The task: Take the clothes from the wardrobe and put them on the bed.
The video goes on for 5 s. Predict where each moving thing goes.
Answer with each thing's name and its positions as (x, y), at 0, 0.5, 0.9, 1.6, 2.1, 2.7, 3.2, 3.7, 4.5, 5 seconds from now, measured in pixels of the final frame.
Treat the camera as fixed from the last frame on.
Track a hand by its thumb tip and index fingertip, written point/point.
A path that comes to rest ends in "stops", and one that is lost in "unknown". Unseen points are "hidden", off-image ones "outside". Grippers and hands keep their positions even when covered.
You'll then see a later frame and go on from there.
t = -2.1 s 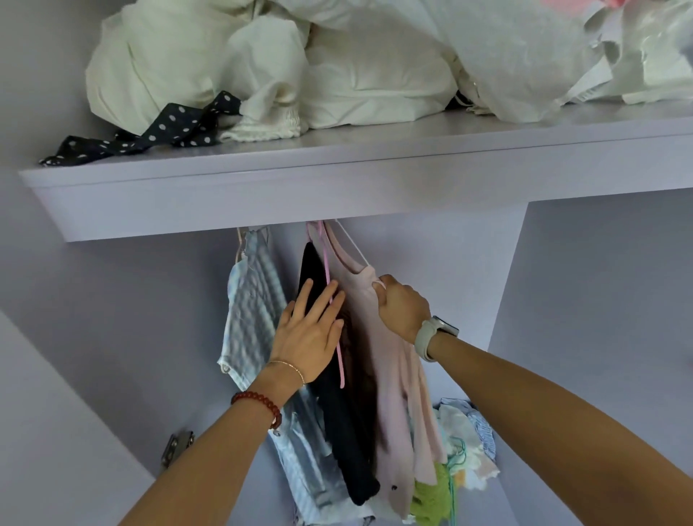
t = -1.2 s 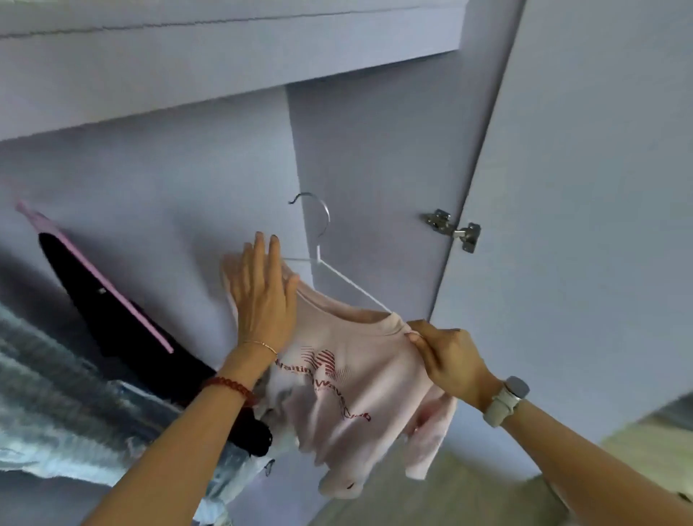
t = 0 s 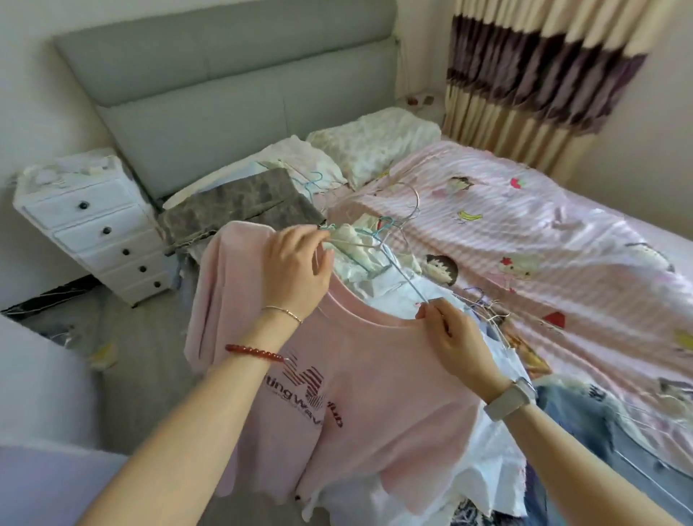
pink printed T-shirt on a white hanger: (330, 385) (385, 363) (338, 280) stops
black trousers on a pink hanger: hidden hidden hidden hidden hidden hidden hidden hidden outside (202, 374)
left hand: (332, 249)/(325, 241) (397, 353)/(395, 330) (375, 366)/(380, 346) outside unknown
right hand: (428, 306)/(417, 320) (497, 317)/(495, 323) (441, 345)/(450, 328) (149, 453)/(148, 449) unknown

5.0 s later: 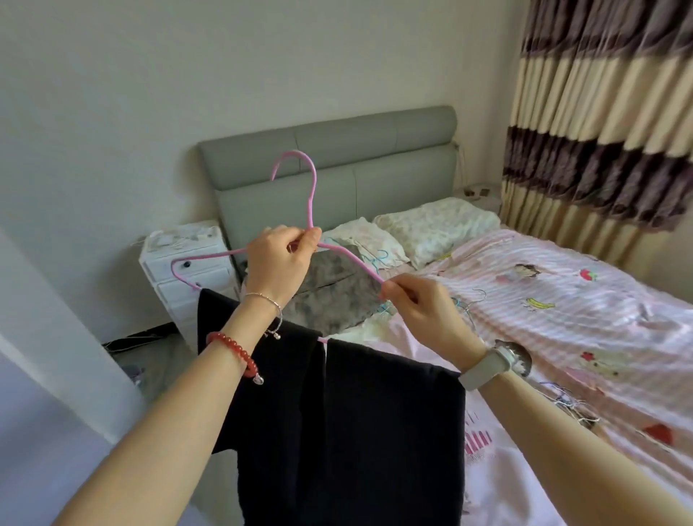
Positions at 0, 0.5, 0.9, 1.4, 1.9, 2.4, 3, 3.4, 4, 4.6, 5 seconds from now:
black trousers on a pink hanger: (336, 423) (257, 256) (309, 285) (319, 304) (301, 296) (304, 311) (304, 309) (303, 315) stops
left hand: (320, 224)/(318, 246) (258, 191)/(241, 175) (295, 290)/(287, 285) (304, 305)/(285, 320) (238, 286)/(225, 296) (240, 316)/(221, 319) (245, 279)/(235, 287) (288, 301)/(271, 292) (307, 294)/(299, 282) (300, 348)/(293, 328) outside
right hand: (385, 283)/(379, 302) (302, 180)/(293, 190) (361, 242)/(359, 250) (374, 264)/(373, 272) (370, 259)/(368, 266) (362, 267)/(361, 273) (366, 267)/(364, 274) (363, 266)/(364, 273) (357, 281)/(361, 270) (347, 340)/(346, 324) (220, 505)/(207, 480)

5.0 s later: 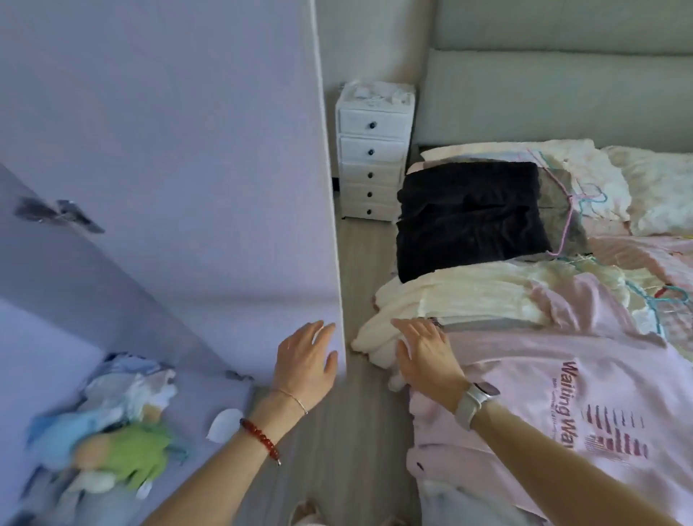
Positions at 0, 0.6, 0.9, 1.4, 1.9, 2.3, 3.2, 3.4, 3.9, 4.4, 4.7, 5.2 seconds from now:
light blue checked dress on a hanger: hidden hidden outside outside outside (338, 446) (543, 358) (518, 282) (532, 264) (510, 288) stops
left hand: (335, 353)/(332, 340) outside unknown
right hand: (400, 335)/(392, 311) outside outside outside (3, 394)/outside (367, 354)/(374, 392) outside outside outside (667, 333)/(684, 327) (655, 353)/(668, 341) outside

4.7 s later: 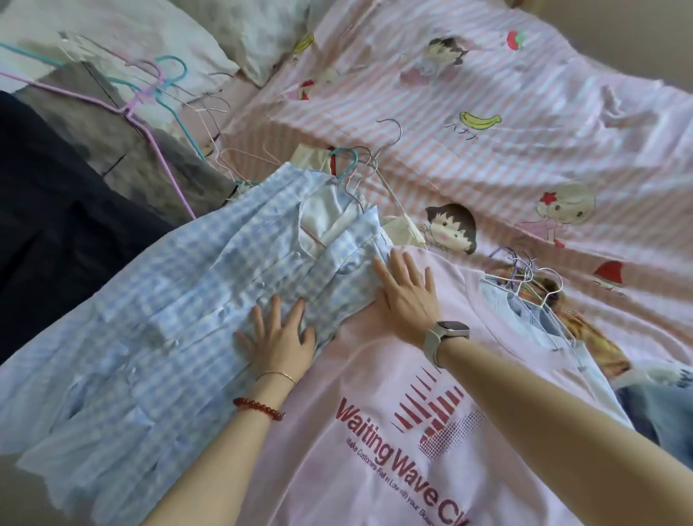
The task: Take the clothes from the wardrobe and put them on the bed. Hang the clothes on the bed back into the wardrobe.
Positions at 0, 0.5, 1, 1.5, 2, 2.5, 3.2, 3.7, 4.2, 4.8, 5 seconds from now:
frayed denim jacket on a white hanger: (663, 418) (663, 418) (663, 418) outside outside outside hidden hidden outside hidden hidden
left hand: (309, 320)/(301, 293) (528, 433)/(519, 396) outside outside/(675, 401) outside outside unknown
right hand: (380, 284)/(375, 251) (622, 446)/(610, 411) outside outside outside unknown

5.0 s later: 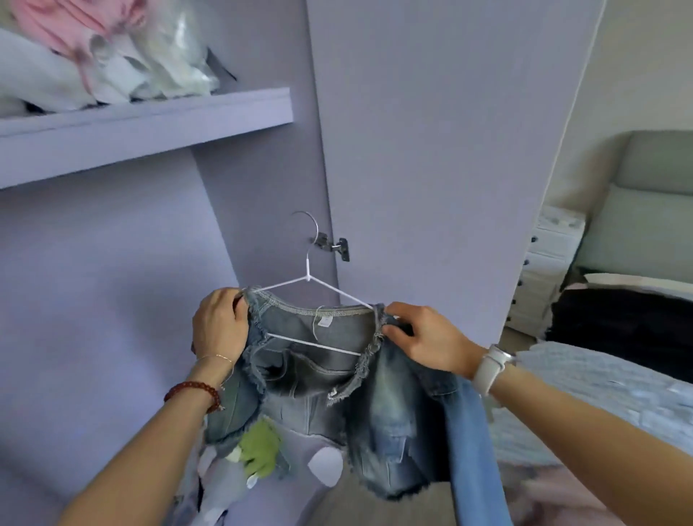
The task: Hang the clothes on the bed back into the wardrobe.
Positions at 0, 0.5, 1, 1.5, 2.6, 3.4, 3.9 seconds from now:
frayed denim jacket on a white hanger: (336, 390) (270, 291) (281, 263) (278, 254) hidden hidden hidden
left hand: (235, 299)/(235, 297) (193, 191)/(189, 160) (185, 181)/(173, 133) (200, 185)/(185, 140) outside/(687, 518) unknown
right hand: (382, 325)/(390, 329) (276, 231)/(284, 232) (264, 192)/(268, 194) (267, 208)/(270, 195) outside unknown

